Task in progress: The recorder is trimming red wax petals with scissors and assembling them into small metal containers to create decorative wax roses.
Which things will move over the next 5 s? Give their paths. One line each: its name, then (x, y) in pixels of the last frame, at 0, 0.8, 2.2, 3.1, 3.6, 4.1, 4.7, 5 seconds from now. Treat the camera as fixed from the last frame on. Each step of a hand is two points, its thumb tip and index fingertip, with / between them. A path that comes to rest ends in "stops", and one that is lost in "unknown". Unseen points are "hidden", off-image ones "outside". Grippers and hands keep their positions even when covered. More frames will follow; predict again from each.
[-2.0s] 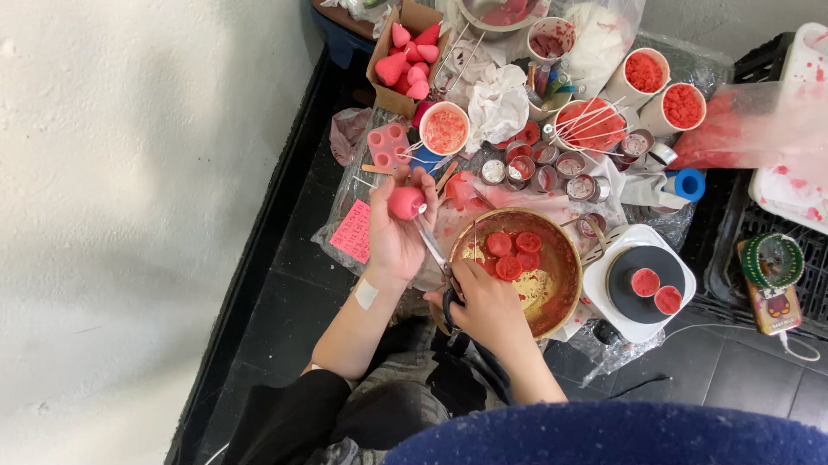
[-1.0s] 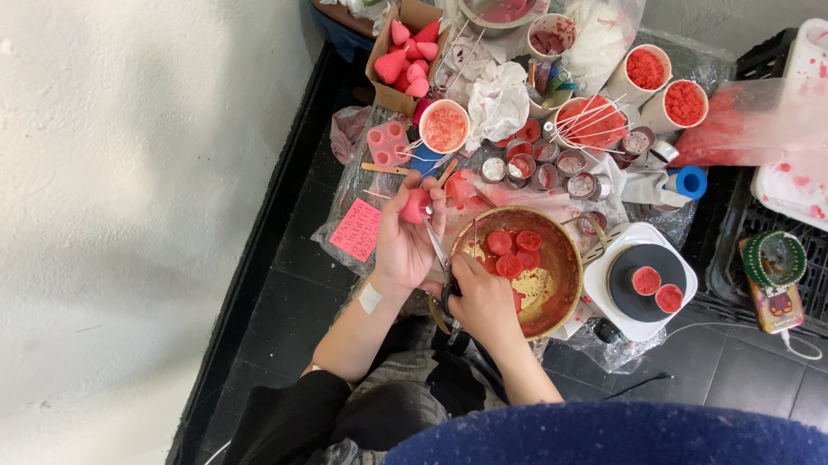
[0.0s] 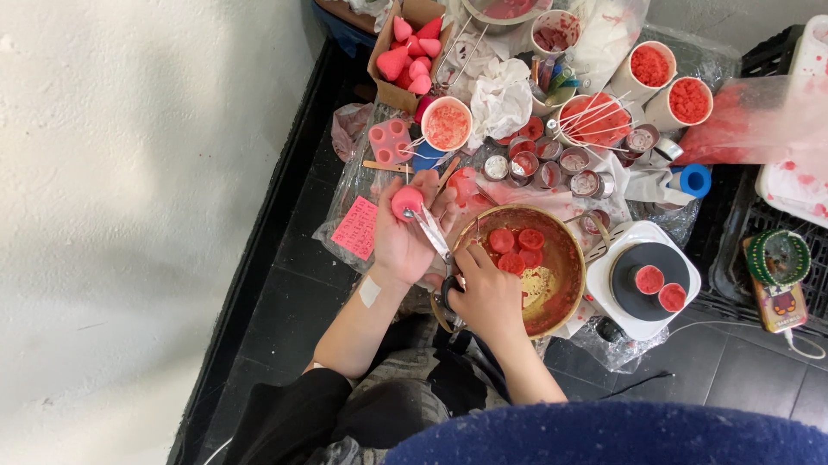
black-handled scissors: (448, 261) (454, 255) (486, 236) (525, 36) (519, 39) (523, 40) (496, 127) (477, 251)
pink strawberry-shaped candle: (408, 204) (409, 209) (404, 164) outside outside outside (459, 74) (431, 173)
left hand: (396, 181)/(422, 176) (396, 185)/(412, 192) (391, 139)/(415, 133) outside outside outside (446, 50)/(481, 41) (421, 161)/(436, 144)
right hand: (435, 276)/(460, 267) (461, 272)/(463, 248) (469, 255)/(499, 251) (526, 76)/(531, 56) (517, 90)/(525, 82) (515, 89)/(533, 80) (486, 142)/(505, 129) (469, 229)/(479, 212)

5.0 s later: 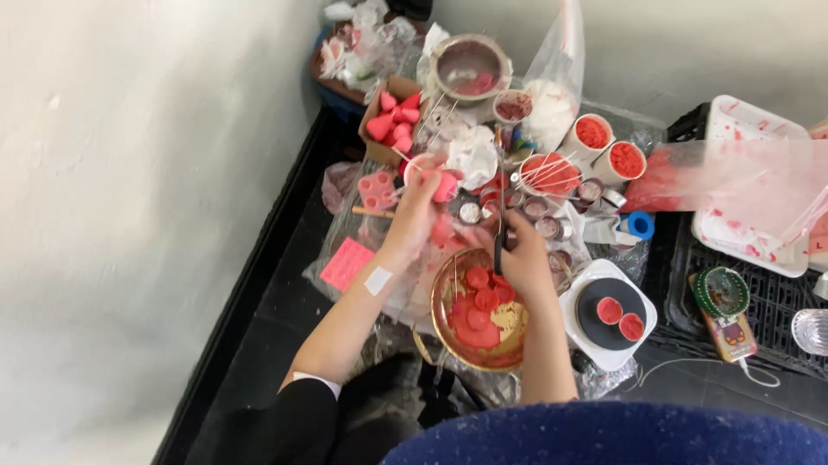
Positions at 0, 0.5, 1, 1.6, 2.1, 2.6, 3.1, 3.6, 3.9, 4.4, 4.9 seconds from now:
black-handled scissors: (501, 223) (457, 307) (416, 312) (399, 282) (422, 278) stops
pink strawberry-shaped candle: (442, 186) (354, 253) (359, 258) (369, 257) (376, 242) (378, 246) hidden hidden hidden hidden (376, 241)
small round pink silicone mold: (442, 230) (442, 230) (442, 230) (442, 230) (450, 219) (440, 224) (408, 242) (417, 252) (415, 254) (417, 247) (345, 224)
left hand: (434, 174)/(447, 162) (374, 254)/(360, 222) (377, 268)/(366, 236) (384, 269)/(368, 237) (385, 256)/(374, 227) (398, 251)/(385, 221) (418, 252)/(409, 227) (412, 256)/(413, 239) (407, 253)/(400, 232) (413, 266)/(410, 235) (349, 238)/(335, 213)
right hand: (477, 234)/(486, 221) (461, 286)/(485, 245) (442, 286)/(454, 256) (414, 266)/(438, 242) (420, 252)/(436, 236) (449, 229)/(446, 211) (428, 238)/(422, 225) (423, 251)/(426, 245) (423, 251)/(439, 242) (429, 247)/(428, 235) (413, 263)/(406, 241)

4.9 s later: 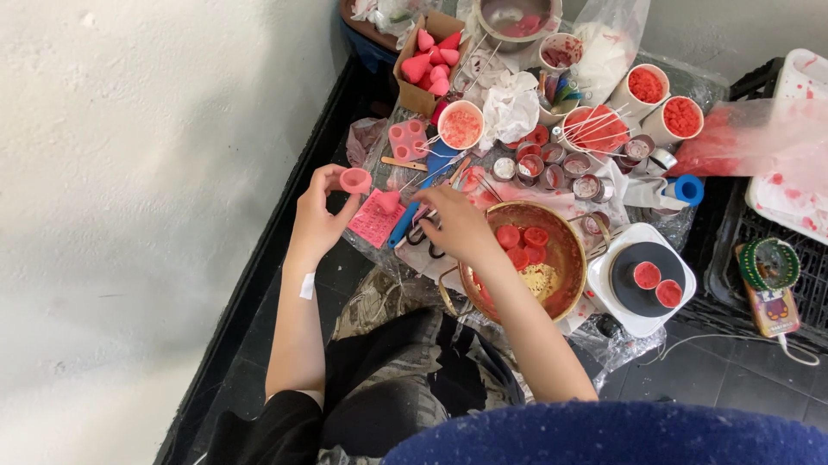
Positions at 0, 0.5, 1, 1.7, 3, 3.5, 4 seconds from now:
pink strawberry-shaped candle: (387, 200) (384, 200) (449, 178) (469, 171) hidden hidden (469, 205)
small round pink silicone mold: (354, 181) (345, 185) (399, 168) (393, 173) (397, 182) stops
left hand: (358, 196)/(344, 169) (349, 201)/(336, 174) (400, 184)/(388, 159) (391, 192)/(382, 156) (353, 254)/(349, 250) (362, 245)/(346, 239) (372, 240)/(358, 227)
right hand: (424, 224)/(418, 201) (388, 219)/(379, 186) (463, 176)/(460, 171) (478, 189)/(482, 185) (436, 172)/(445, 140) (441, 153)/(447, 151) (446, 150)/(451, 143)

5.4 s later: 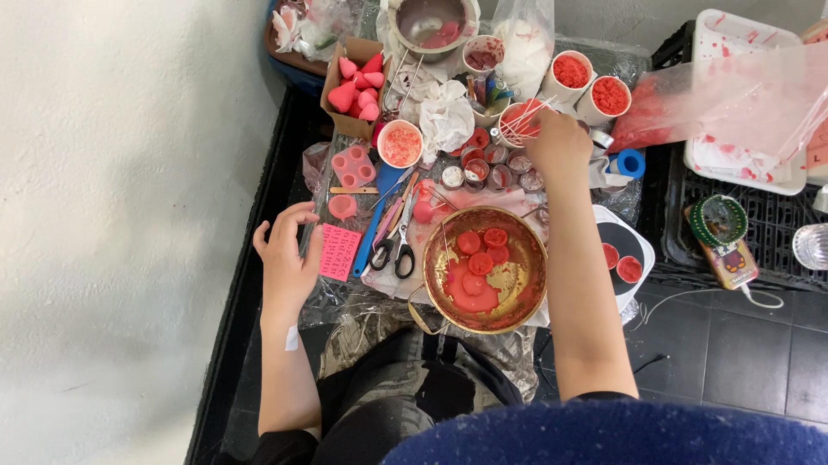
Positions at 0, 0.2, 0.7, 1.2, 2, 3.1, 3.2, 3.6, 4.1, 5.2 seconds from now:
short thin wick: (446, 243) (446, 243) (446, 243) (446, 243) (462, 238) (493, 257) (490, 256) (486, 255) hidden (662, 269)
small pink and gold tool: hidden hidden hidden hidden hidden (414, 262) (394, 259) (463, 286) (680, 296) (690, 297)
left hand: (320, 230)/(313, 221) (321, 230)/(315, 221) (357, 221)/(333, 181) (355, 215)/(331, 181) (411, 263)/(413, 247) (416, 267)/(421, 261) (400, 263)/(402, 254) (465, 294)/(463, 278) (458, 297)/(454, 287) (454, 295)/(452, 288)
right hand: (529, 140)/(537, 126) (544, 123)/(547, 121) (495, 181)/(495, 156) (484, 246)/(482, 226) (468, 242)/(469, 236) (500, 257)/(498, 251) (496, 261)/(492, 249) (466, 282)/(468, 265) (670, 285)/(657, 279) (682, 283)/(664, 279)

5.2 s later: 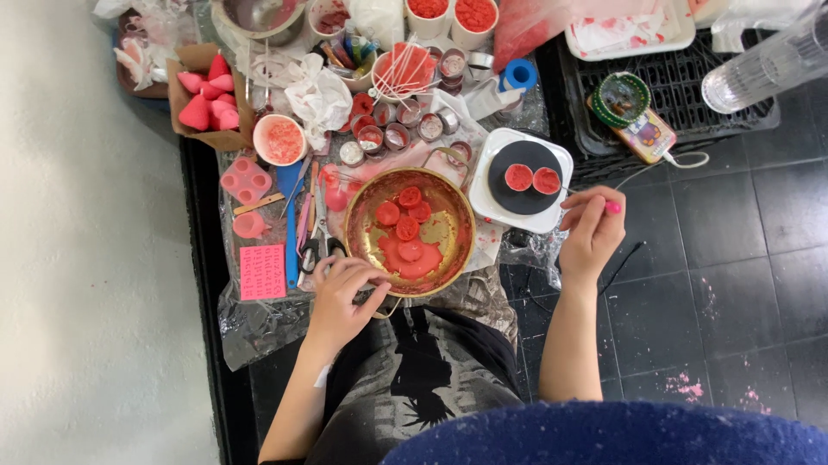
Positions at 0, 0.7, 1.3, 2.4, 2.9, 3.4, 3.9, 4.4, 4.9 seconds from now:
short thin wick: (572, 191) hidden hidden (388, 252) (392, 217) (400, 208) (396, 213) (396, 232) (374, 211)
small pink and gold tool: (612, 207) (411, 267) (414, 270) hidden hidden hidden hidden (364, 257) (370, 256)
metal tweezers: hidden hidden (334, 174) (311, 180) (439, 211) (443, 212) (440, 216) (425, 243) (417, 258)
left hand: (387, 285)/(384, 278) (307, 244)/(299, 229) (334, 181)/(337, 177) (288, 191)/(280, 188) (376, 236)/(372, 234) (345, 229)/(356, 232) (369, 245)/(363, 239) (388, 238)/(389, 230) (391, 235)/(398, 239)
right hand: (601, 195)/(584, 196) (391, 261)/(379, 254) (399, 267)/(389, 256) (407, 256)/(396, 255) (443, 209)/(428, 218) (451, 209)/(431, 214) (444, 214)/(426, 219) (429, 240)/(414, 246) (415, 261)/(402, 264)

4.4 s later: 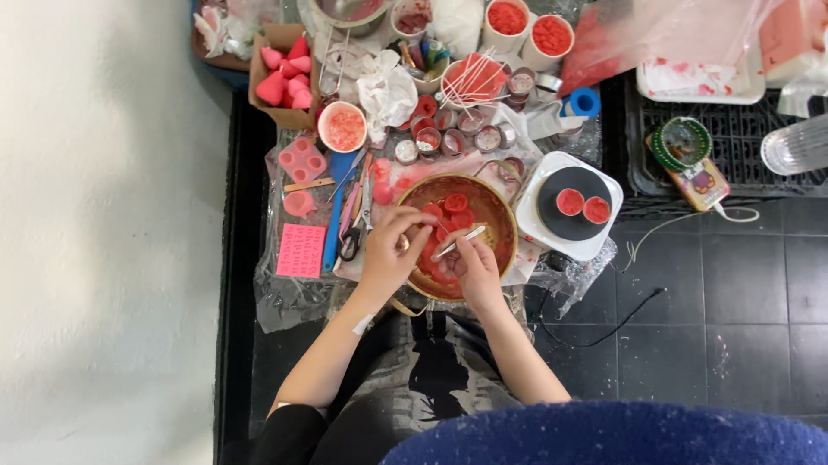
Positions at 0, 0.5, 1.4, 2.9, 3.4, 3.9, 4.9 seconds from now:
short thin wick: (439, 223) (417, 201) (433, 210) (430, 210) hidden hidden hidden
metal tweezers: (459, 242) (451, 254) (599, 212) (548, 229) (502, 222) (493, 223) (484, 222)
small metal tin of red wax: (569, 201) (569, 201) (569, 201) (529, 207) (463, 216) (458, 218) (455, 210)
left hand: (429, 229)/(430, 221) (429, 227)/(435, 233) (438, 232)/(428, 232) (437, 231)/(426, 231) (399, 215)/(394, 223) (404, 226)/(395, 225) (368, 231)/(368, 238)
right hand: (463, 239)/(448, 243) (449, 257)/(435, 258) (580, 210)/(592, 202) (540, 224)/(548, 222) (504, 223)/(505, 223) (499, 221)/(495, 224) (492, 217)/(480, 221)

